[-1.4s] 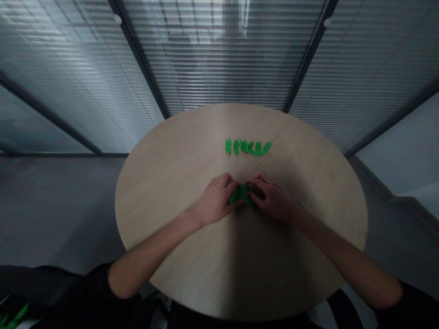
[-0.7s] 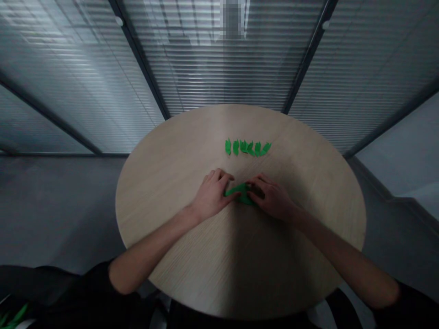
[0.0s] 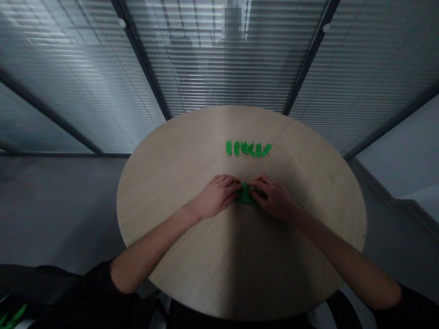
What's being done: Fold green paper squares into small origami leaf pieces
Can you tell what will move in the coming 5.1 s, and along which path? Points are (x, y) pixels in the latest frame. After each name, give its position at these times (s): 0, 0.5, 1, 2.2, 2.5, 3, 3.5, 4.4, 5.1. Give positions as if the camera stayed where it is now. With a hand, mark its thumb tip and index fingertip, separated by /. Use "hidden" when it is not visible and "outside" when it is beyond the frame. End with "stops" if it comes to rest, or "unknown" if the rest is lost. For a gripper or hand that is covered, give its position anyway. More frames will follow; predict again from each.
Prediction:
green origami paper sheet: (244, 195) (244, 193) (247, 196) (244, 194) (245, 193) (246, 183) (246, 184) (251, 179) (250, 189)
left hand: (238, 195)/(246, 190) (238, 196)/(243, 190) (237, 196)/(244, 190) (241, 198)/(243, 187) (243, 197)/(241, 188) (246, 193)/(241, 185) (240, 197)/(239, 191) (231, 170)/(238, 175) (241, 185)/(242, 179)
right hand: (252, 192)/(246, 188) (245, 208)/(240, 206) (262, 213)/(254, 212) (249, 193)/(246, 187) (247, 191)/(245, 187) (244, 193)/(251, 200) (245, 194)/(253, 200) (249, 186)/(256, 192) (254, 180)/(253, 190)

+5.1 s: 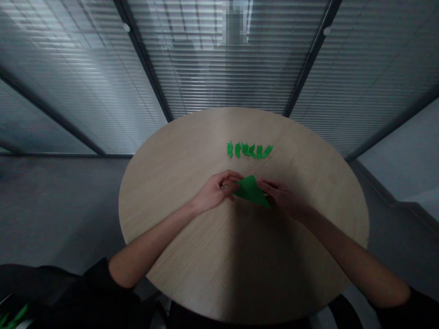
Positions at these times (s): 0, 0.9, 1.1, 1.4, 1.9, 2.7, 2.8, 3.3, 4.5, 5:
green origami paper sheet: (251, 190) (253, 196) (253, 197) (250, 198) (251, 192) (248, 182) stops
left hand: (243, 187)/(244, 181) (244, 189)/(247, 182) (244, 189)/(247, 182) (245, 187)/(248, 180) (249, 194)/(241, 173) (241, 190)/(237, 165) (243, 188)/(239, 171) (243, 181)/(240, 185) (246, 195)/(246, 188) (251, 197)/(246, 191)
right hand: (256, 182)/(255, 192) (258, 186)/(252, 189) (258, 187)/(253, 190) (254, 191)/(251, 192) (250, 192)/(252, 191) (255, 184)/(260, 184) (256, 183)/(260, 181) (258, 180)/(260, 180) (263, 183)/(262, 173) (254, 190)/(257, 190)

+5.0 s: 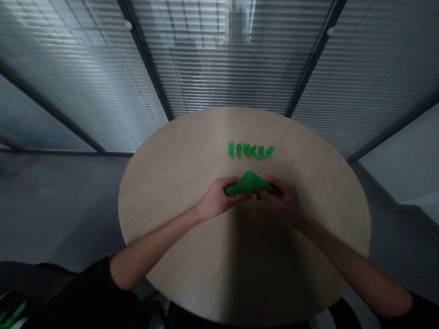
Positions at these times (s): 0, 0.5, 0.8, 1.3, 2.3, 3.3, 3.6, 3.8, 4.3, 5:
green origami paper sheet: (250, 183) (249, 183) (248, 184) (248, 183) (252, 184) (252, 180) (251, 185) (250, 191) (249, 195) (249, 195)
left hand: (252, 197)/(247, 192) (250, 191)/(248, 189) (248, 186)/(249, 187) (247, 201)/(250, 190) (249, 203)/(251, 192) (250, 196)/(246, 194) (254, 196)/(243, 190) (252, 192)/(238, 185) (252, 191)/(248, 186) (252, 189)/(249, 195)
right hand: (255, 190)/(258, 191) (253, 194)/(255, 192) (252, 194)/(253, 191) (256, 193)/(254, 188) (257, 194)/(256, 189) (257, 191)/(257, 195) (253, 192)/(258, 199) (251, 195)/(258, 201) (252, 192)/(254, 196) (253, 192)/(259, 197)

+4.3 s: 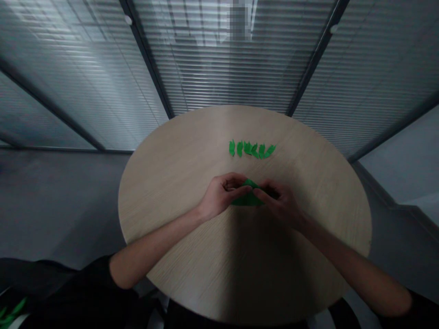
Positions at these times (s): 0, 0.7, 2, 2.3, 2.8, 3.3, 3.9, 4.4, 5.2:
left hand: (253, 190)/(249, 185) (253, 188)/(250, 194) stops

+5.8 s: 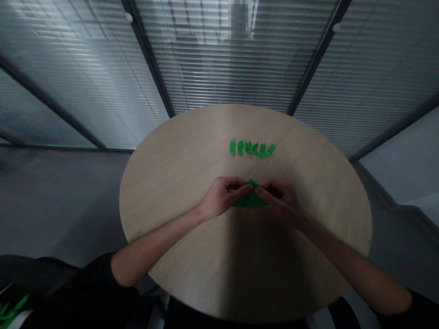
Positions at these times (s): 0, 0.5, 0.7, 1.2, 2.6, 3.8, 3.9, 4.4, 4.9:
green origami paper sheet: (250, 196) (251, 197) (251, 197) (250, 192) (252, 200) (252, 208) (251, 206) (250, 201) (246, 201)
left hand: (253, 187)/(250, 195) (254, 188)/(249, 196) (254, 188)/(249, 196) (251, 183)/(247, 192) (253, 190)/(249, 196) (252, 198)/(247, 202) (247, 193)/(245, 194) (254, 217)/(254, 209) (251, 230)/(249, 218)

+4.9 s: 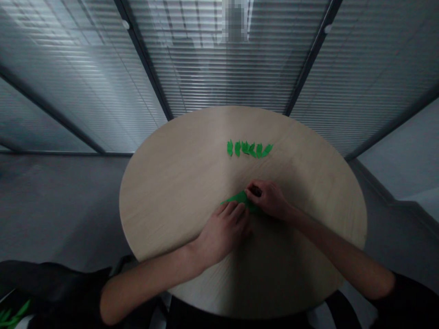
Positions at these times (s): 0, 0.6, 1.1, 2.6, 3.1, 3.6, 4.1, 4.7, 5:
left hand: (249, 228)/(247, 216) (254, 240)/(247, 216) (258, 232)/(250, 206) (252, 238)/(241, 215) (252, 238)/(242, 215) (251, 237)/(242, 215) (253, 237)/(245, 211) (260, 242)/(254, 214) (260, 247)/(259, 216)

